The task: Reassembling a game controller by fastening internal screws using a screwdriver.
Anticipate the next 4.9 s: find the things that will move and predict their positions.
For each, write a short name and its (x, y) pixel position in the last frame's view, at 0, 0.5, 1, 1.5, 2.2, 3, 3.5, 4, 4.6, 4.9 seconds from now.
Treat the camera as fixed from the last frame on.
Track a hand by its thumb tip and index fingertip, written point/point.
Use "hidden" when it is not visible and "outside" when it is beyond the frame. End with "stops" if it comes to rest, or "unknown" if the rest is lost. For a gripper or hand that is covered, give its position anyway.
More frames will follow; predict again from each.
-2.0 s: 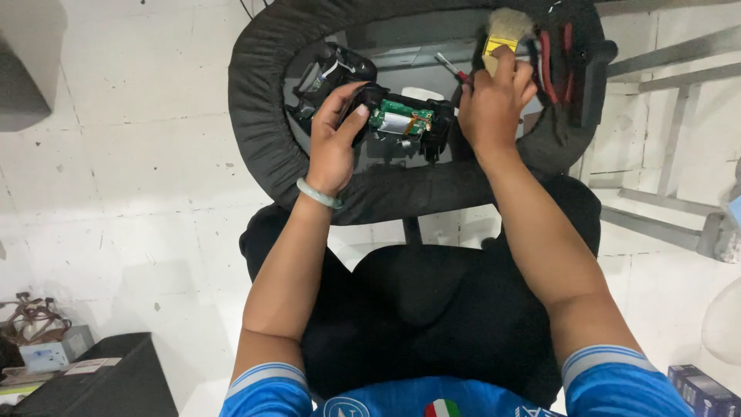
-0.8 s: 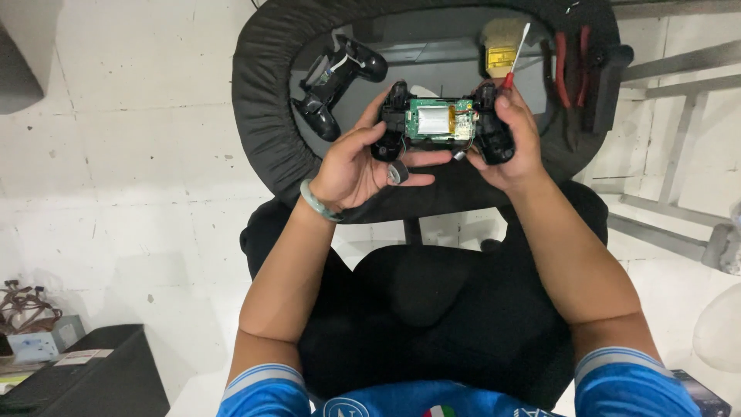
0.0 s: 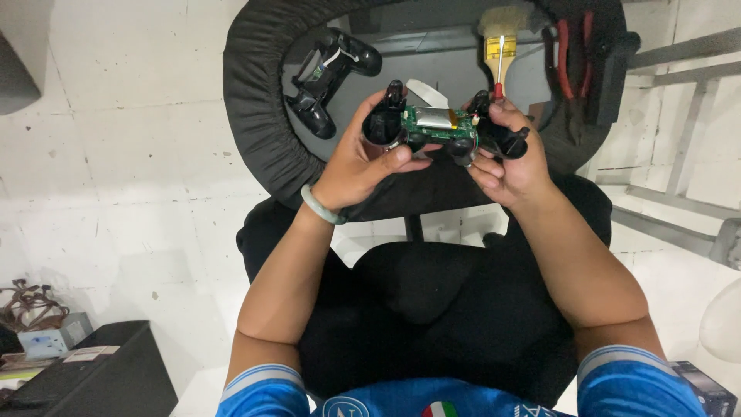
opened black game controller with green circuit board: (441, 124) (434, 114) (430, 131) (424, 137) (421, 134) (393, 149) (409, 146) (416, 143) (444, 138) (443, 135)
screwdriver with clear purple and red handle: (499, 91) (523, 99) (530, 135) (523, 142) (539, 116) (513, 214) (516, 209) (528, 198) (542, 144) (543, 147)
left hand: (410, 158)/(398, 90) (411, 140)/(382, 74) (408, 147)/(380, 75) (406, 146)/(374, 78) (357, 153)/(368, 74) (329, 148)/(367, 79) (344, 159)/(368, 75) (354, 170)/(361, 78) (403, 206)/(378, 105) (410, 212)/(377, 104)
right hand: (495, 111)/(467, 109) (500, 117)/(496, 99) (501, 151)/(500, 117) (496, 155)/(495, 122) (533, 143)/(554, 127) (504, 225)/(529, 222) (525, 225)/(536, 217) (572, 219)/(563, 195) (592, 136)/(567, 140) (594, 152)/(569, 146)

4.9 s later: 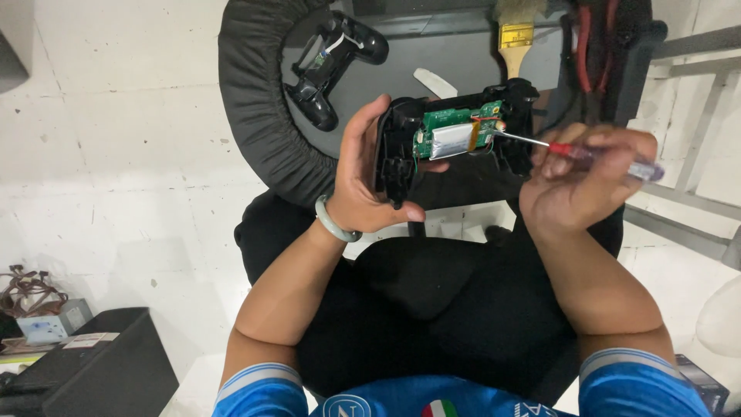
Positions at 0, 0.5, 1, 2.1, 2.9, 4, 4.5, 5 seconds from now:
opened black game controller with green circuit board: (455, 134) (458, 129) (464, 128) (452, 122) stops
screwdriver with clear purple and red handle: (562, 149) (467, 203) (488, 185) (453, 190) (454, 185) (467, 173) (462, 177) (462, 183)
left hand: (417, 216)/(385, 100) (442, 211)/(397, 119) (447, 216)/(402, 125) (442, 197)/(386, 116) (399, 143)/(372, 119) (412, 147)/(400, 125) (413, 151)/(396, 126) (421, 152)/(404, 136)
right hand: (619, 157)/(590, 148) (460, 229)/(482, 205) (507, 206)/(510, 181) (448, 216)/(461, 198) (456, 213)/(456, 191) (464, 177)/(466, 168) (455, 183)/(454, 175) (452, 191)/(451, 182)

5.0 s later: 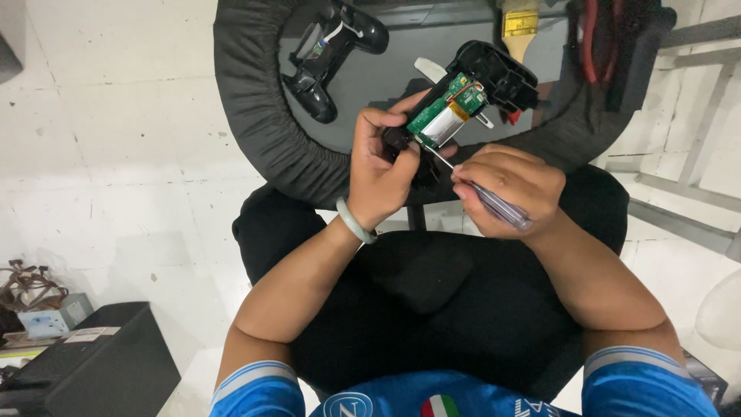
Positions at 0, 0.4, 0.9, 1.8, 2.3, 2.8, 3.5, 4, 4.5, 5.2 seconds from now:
opened black game controller with green circuit board: (453, 111) (458, 109) (455, 106) (477, 151) (484, 165) (483, 166) (482, 166) (479, 156) (478, 151) (477, 142)
screwdriver with clear purple and red handle: (463, 176) (469, 174) (505, 184) (562, 186) (567, 204) (578, 196) (574, 195) (570, 168) (510, 234) (494, 209)
left hand: (421, 145)/(404, 128) (431, 142)/(409, 127) (429, 143)/(404, 129) (433, 184)/(419, 156) (434, 193)/(420, 169) (437, 197)/(420, 171) (435, 198)/(421, 174) (434, 190)/(420, 169) (436, 190)/(420, 167) (435, 181)/(419, 162)
right hand: (453, 185)/(452, 176) (460, 177)/(459, 173) (501, 194)/(500, 180) (559, 207)/(562, 178) (573, 230)/(568, 199) (599, 221)/(587, 192) (596, 214)/(575, 192) (597, 177)/(580, 164) (519, 258)/(513, 235) (487, 215)/(495, 200)

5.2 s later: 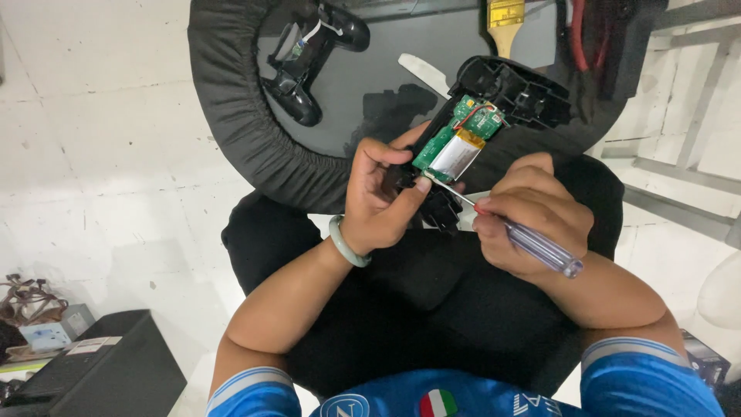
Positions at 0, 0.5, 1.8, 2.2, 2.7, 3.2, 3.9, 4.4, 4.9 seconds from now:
opened black game controller with green circuit board: (463, 141) (449, 126) (451, 129) (452, 129) (456, 120) (453, 111) (446, 113) (431, 104) (430, 103)
screwdriver with clear purple and red handle: (483, 211) (468, 198) (602, 103) (507, 134) (507, 134) (506, 112) (483, 119) (512, 107) (510, 201)
left hand: (422, 183)/(405, 164) (423, 168)/(397, 153) (411, 167)/(398, 143) (419, 165)/(399, 146) (419, 148)/(410, 119) (412, 145)/(406, 105) (414, 147)/(401, 122) (400, 146)/(385, 121) (406, 145)/(384, 124)
right hand: (476, 218)/(484, 202) (459, 200)/(463, 195) (491, 152)/(564, 115) (450, 166)/(501, 131) (449, 165)/(492, 132) (454, 153)/(500, 127) (446, 150)/(480, 124) (525, 139)/(517, 97) (512, 253)/(523, 205)

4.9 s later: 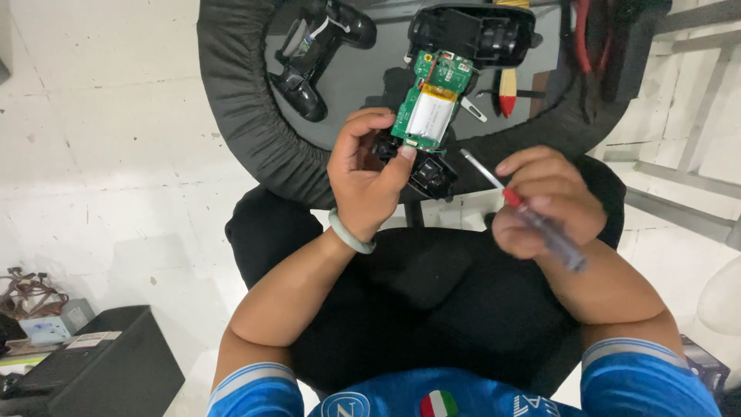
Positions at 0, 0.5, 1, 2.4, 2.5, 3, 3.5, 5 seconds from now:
opened black game controller with green circuit board: (435, 101) (417, 97) (419, 93) (389, 122) (388, 122) (382, 122) (386, 116) (410, 129)
screwdriver with clear purple and red handle: (513, 198) (441, 192) (435, 187) (443, 196) (448, 197) (461, 178) (473, 147) (498, 132)
left hand: (411, 142)/(389, 121) (399, 138)/(381, 120) (412, 140)/(385, 118) (371, 175)/(361, 156) (383, 185)/(377, 103) (379, 191)/(360, 90) (403, 157)/(319, 72) (409, 159)/(300, 128)
right hand: (514, 250)/(526, 203) (428, 215)/(440, 206) (416, 208)/(419, 196) (425, 213)/(430, 213) (433, 217)/(437, 212) (464, 216)/(465, 186) (503, 150)/(480, 141) (523, 115)/(490, 144)

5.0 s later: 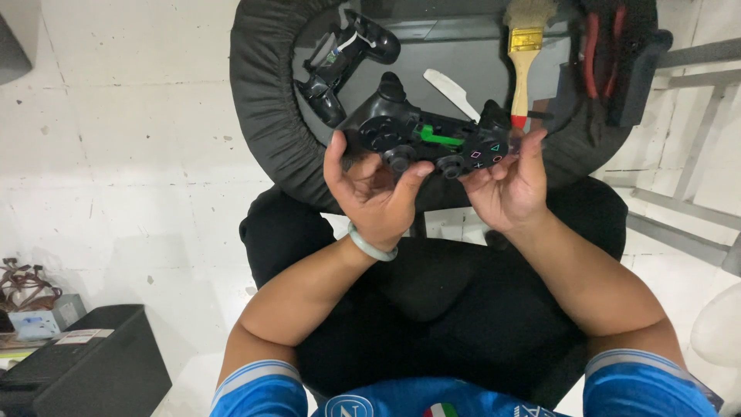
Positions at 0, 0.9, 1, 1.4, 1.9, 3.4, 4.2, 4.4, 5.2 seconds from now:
opened black game controller with green circuit board: (432, 137) (434, 153) (436, 162) (435, 176) (445, 197) (438, 176) (471, 145) (466, 153) (460, 136)
screwdriver with clear purple and red handle: (513, 146) (512, 144) (514, 147) (514, 147) (519, 193) (518, 205) (549, 149) (547, 152) (508, 182)
left hand: (430, 165)/(331, 128) (431, 187)/(338, 163) (436, 191)/(345, 170) (425, 218)/(369, 189) (416, 253)/(412, 205) (450, 196)/(347, 128) (459, 200)/(426, 135) (458, 210)/(470, 127) (457, 196)/(437, 108)
right hand: (538, 131)/(505, 156) (540, 127)/(501, 157) (538, 124)/(499, 158) (526, 135)/(501, 143) (506, 213)/(498, 145) (475, 187)/(497, 172) (522, 137)/(521, 97) (522, 139)/(522, 93) (489, 200)/(512, 175)

